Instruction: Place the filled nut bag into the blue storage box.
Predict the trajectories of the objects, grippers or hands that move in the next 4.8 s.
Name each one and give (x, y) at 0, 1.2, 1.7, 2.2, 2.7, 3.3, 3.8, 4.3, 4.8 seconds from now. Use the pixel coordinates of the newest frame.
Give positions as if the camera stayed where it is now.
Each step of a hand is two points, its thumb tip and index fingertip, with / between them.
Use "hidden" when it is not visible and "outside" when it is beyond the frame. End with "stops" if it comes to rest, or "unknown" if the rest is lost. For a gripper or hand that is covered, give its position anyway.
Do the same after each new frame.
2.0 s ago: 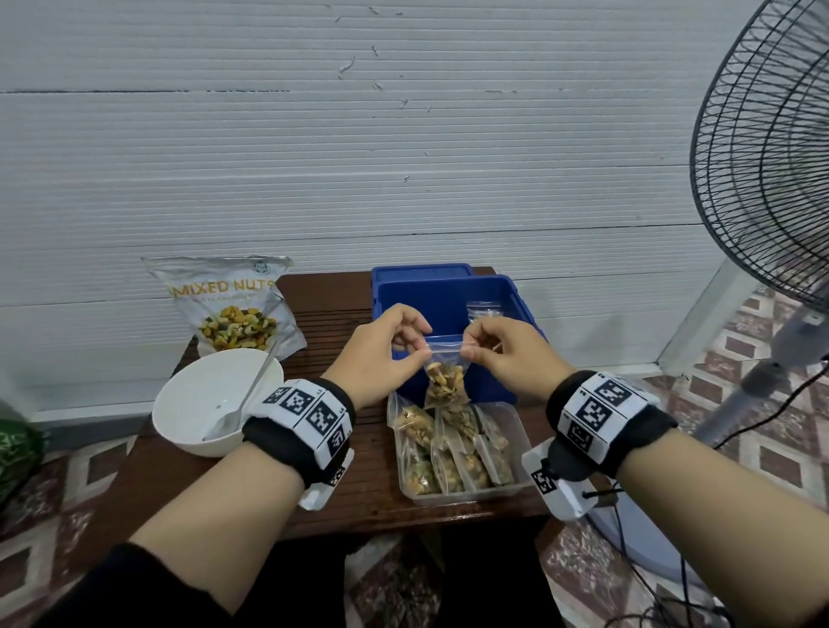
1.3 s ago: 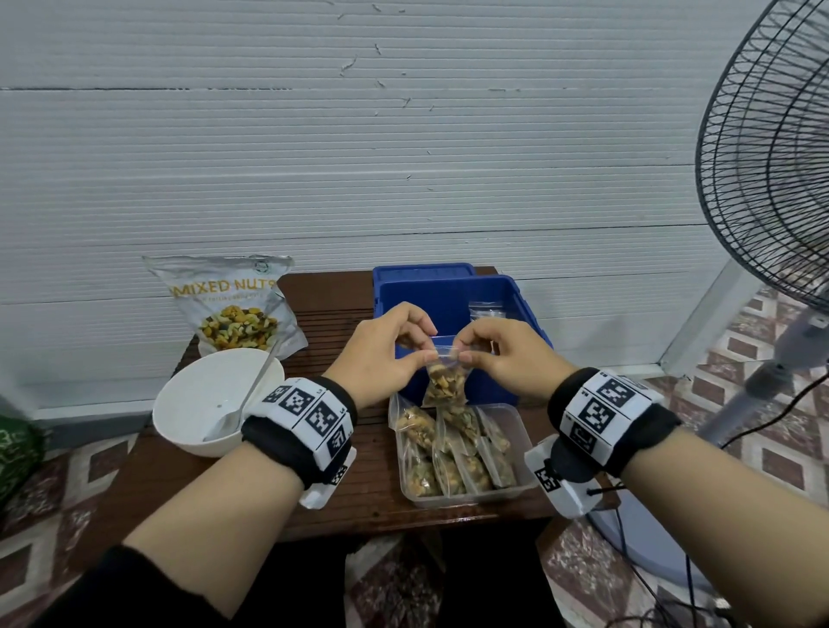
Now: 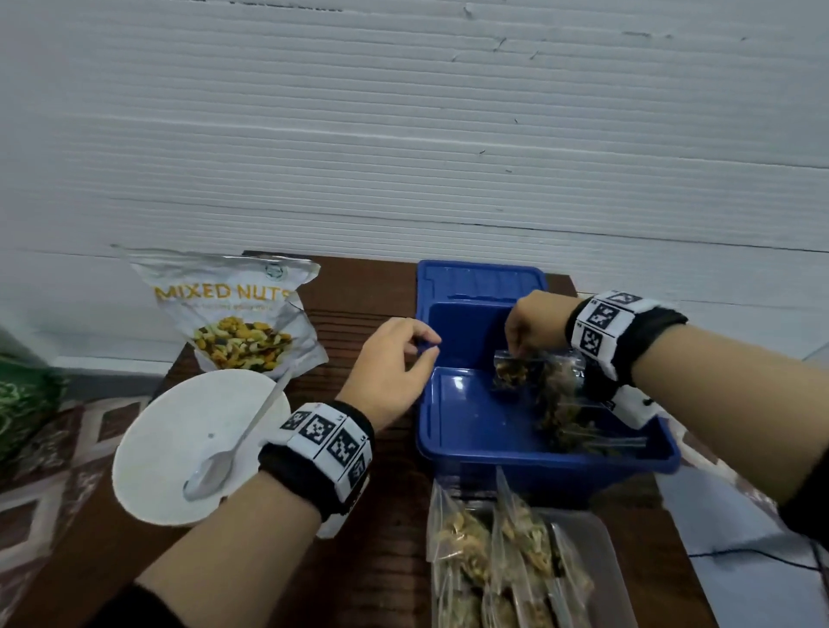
small zip bag of nuts: (512, 370) (543, 418) (543, 418) (543, 418) (543, 418) (543, 418) (543, 418) hidden hidden
small zip bag of nuts: (462, 535) (462, 535) (465, 533) (470, 515) (471, 495) (477, 497) (477, 484) (521, 373) (516, 380)
left hand: (437, 351)/(442, 347) (452, 394)/(453, 379) (459, 530)/(437, 496) (480, 521)/(468, 478) (461, 482)/(448, 461) (482, 481)/(466, 457) (482, 471)/(458, 442) (429, 364)/(423, 355) (436, 368)/(423, 342)
right hand: (527, 346)/(512, 359) (516, 395)/(508, 390) (497, 517)/(487, 510) (498, 498)/(502, 506) (500, 492)/(505, 496) (497, 480)/(507, 492) (511, 483)/(493, 486) (528, 358)/(531, 353) (530, 364)/(519, 365)

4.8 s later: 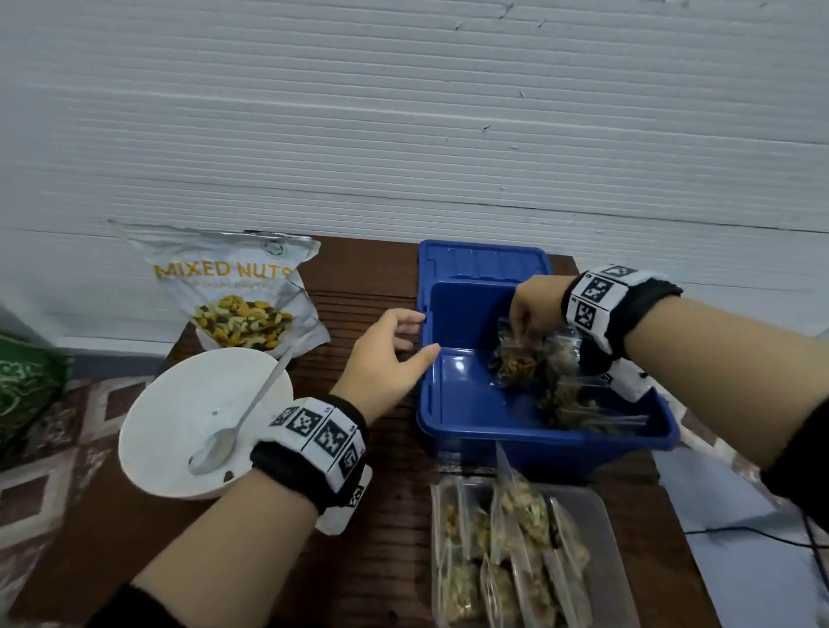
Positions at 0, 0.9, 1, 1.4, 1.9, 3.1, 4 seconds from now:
small zip bag of nuts: (523, 502) (523, 502) (523, 502) (523, 502) (504, 508) (507, 487) (511, 505)
left hand: (437, 347)/(423, 321) (422, 362)/(412, 325) (425, 362)/(413, 324) (431, 390)/(408, 339) (442, 454)/(416, 392) (519, 511)/(514, 487) (537, 533)/(545, 525)
right hand: (531, 344)/(520, 345) (519, 338)/(505, 343) (516, 338)/(505, 340) (490, 436)/(512, 431) (510, 511)/(539, 529) (557, 500)/(560, 482) (536, 509)/(548, 480)

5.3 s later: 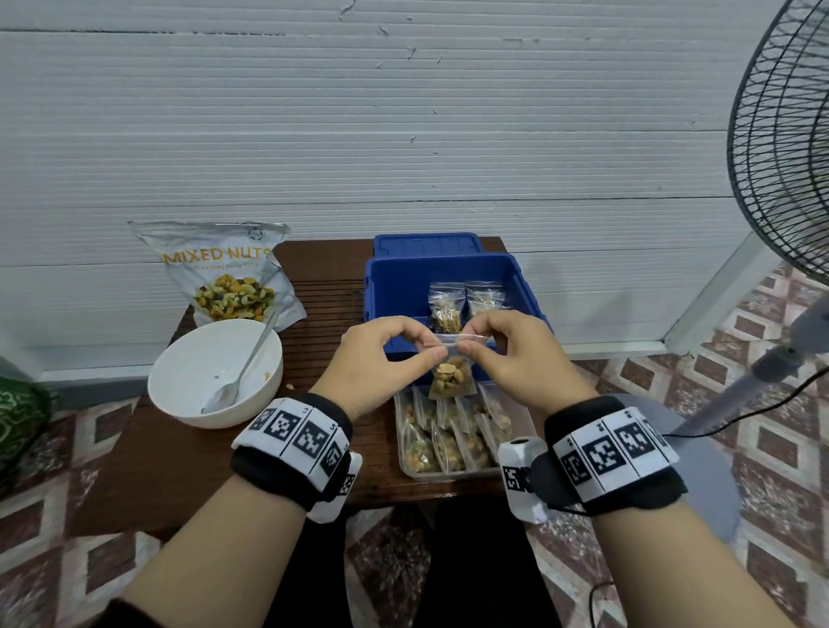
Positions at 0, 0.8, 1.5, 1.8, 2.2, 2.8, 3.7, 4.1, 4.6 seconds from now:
small zip bag of nuts: (451, 369) (445, 374) (443, 307) (452, 332) (445, 317) (452, 320) stops
small zip bag of nuts: (496, 412) (496, 412) (496, 412) (496, 412) (496, 412) (493, 408) (456, 377) (454, 385) (463, 381)
left hand: (439, 350)/(439, 350) (434, 346)/(439, 344) (376, 303)/(382, 291) (379, 305)/(383, 294) (413, 320)/(412, 311) (456, 396)/(455, 400) (445, 359)/(448, 367) (459, 362)/(457, 368) (446, 356)/(445, 359)
right hand: (457, 346)/(458, 349) (452, 348)/(452, 356) (457, 292)/(451, 296) (480, 317)/(463, 309) (438, 289)/(440, 287) (476, 405)/(512, 410) (481, 365)/(473, 359) (461, 369)/(462, 366) (464, 359)/(470, 367)

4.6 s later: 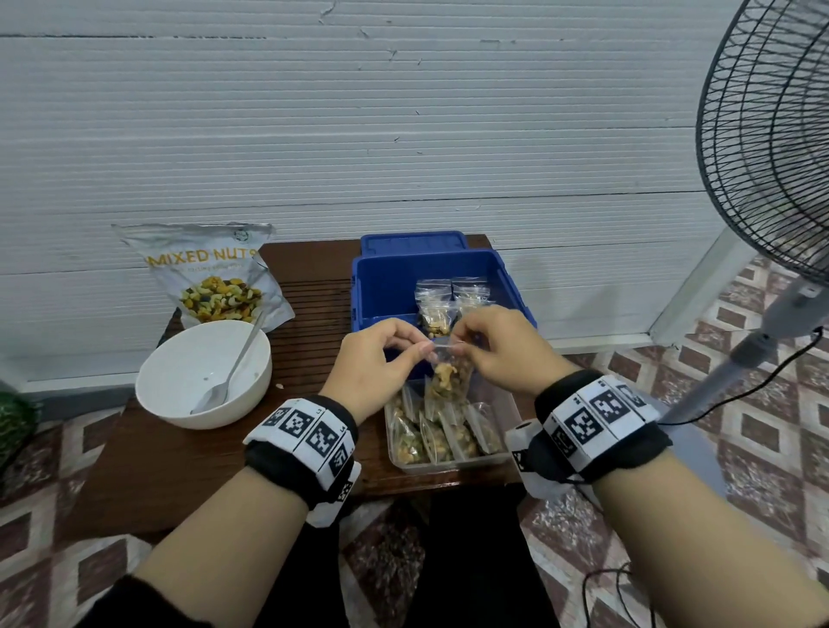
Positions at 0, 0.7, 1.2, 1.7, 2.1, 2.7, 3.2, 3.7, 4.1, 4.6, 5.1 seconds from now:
small zip bag of nuts: (448, 372) (440, 320) (439, 323) (439, 318) (439, 318) (439, 318) (439, 318) (439, 318) (439, 318) (439, 318) hidden
small zip bag of nuts: (483, 430) (483, 430) (483, 430) (483, 430) (484, 436) (452, 388) (449, 386) (454, 384) (469, 322) (460, 290) (442, 323)
left hand: (430, 348)/(430, 350) (370, 310)/(374, 302) (370, 306)/(372, 298) (394, 335)/(396, 326) (416, 367)/(416, 350) (448, 364)/(447, 363) (446, 360)/(446, 368) (451, 359)/(448, 362) (406, 316)/(412, 319) (366, 302)/(374, 295) (370, 300)/(376, 294)
right hand: (448, 350)/(454, 358) (446, 299)/(440, 307) (439, 306)/(440, 305) (451, 370)/(477, 370) (474, 418)/(483, 411) (476, 377)/(473, 379) (457, 374)/(463, 373) (456, 362)/(462, 363) (472, 304)/(478, 301) (456, 276)/(458, 275) (449, 318)/(444, 321)

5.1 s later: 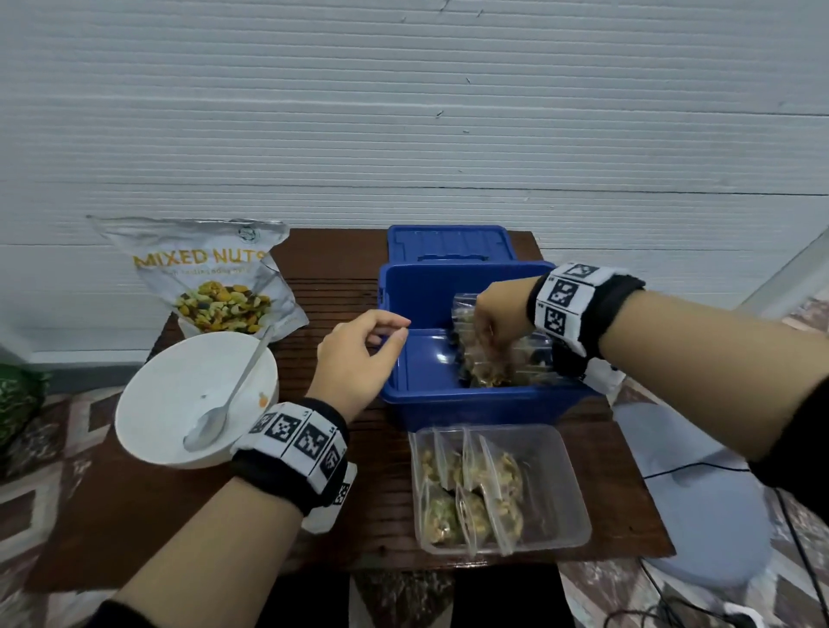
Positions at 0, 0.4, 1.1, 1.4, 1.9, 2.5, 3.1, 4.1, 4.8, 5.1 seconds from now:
small zip bag of nuts: (486, 359) (487, 360) (491, 378) (491, 378) (491, 378) (491, 378) (491, 378) hidden hidden hidden
small zip bag of nuts: (505, 518) (505, 518) (505, 518) (500, 513) (511, 469) (473, 429) (475, 442) (480, 421) (496, 366) (493, 367)
left hand: (403, 333)/(411, 327) (405, 338)/(412, 332) (419, 408)/(423, 389) (420, 421)/(425, 398) (461, 435)/(464, 419) (468, 419)/(463, 429) (486, 430)/(474, 431) (465, 386)/(466, 391) (396, 329)/(406, 329) (397, 329)/(409, 330)
right hand: (495, 353)/(489, 357) (485, 338)/(480, 343) (481, 525)/(535, 520) (505, 528)/(532, 538) (518, 443)/(512, 449) (496, 411)/(498, 418) (498, 417)/(504, 418) (495, 393)/(482, 394) (501, 344)/(498, 349) (502, 365)/(497, 366)

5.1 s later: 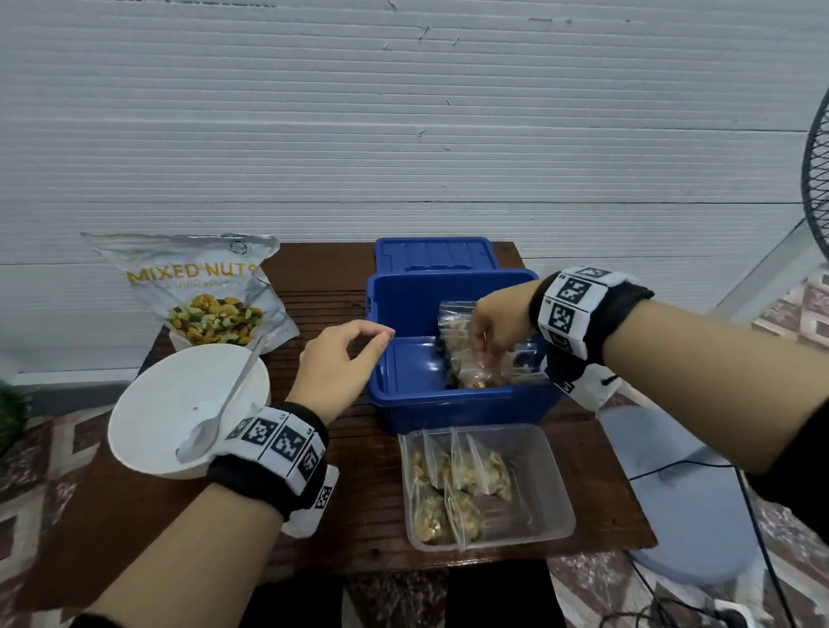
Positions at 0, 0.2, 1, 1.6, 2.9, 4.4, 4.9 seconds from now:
small zip bag of nuts: (495, 474) (495, 474) (495, 474) (480, 481) (470, 442) (421, 316) (403, 326)
left hand: (385, 334)/(396, 335) (385, 335)/(396, 335) (406, 394)/(408, 389) (415, 418)/(416, 406) (458, 424)/(448, 436) (382, 327)/(375, 311) (381, 322)/(370, 299)
right hand: (486, 367)/(482, 367) (489, 368)/(482, 374) (463, 425)/(477, 433) (471, 480)/(486, 483) (481, 426)/(498, 426) (433, 297)/(429, 292) (412, 302)/(409, 306)

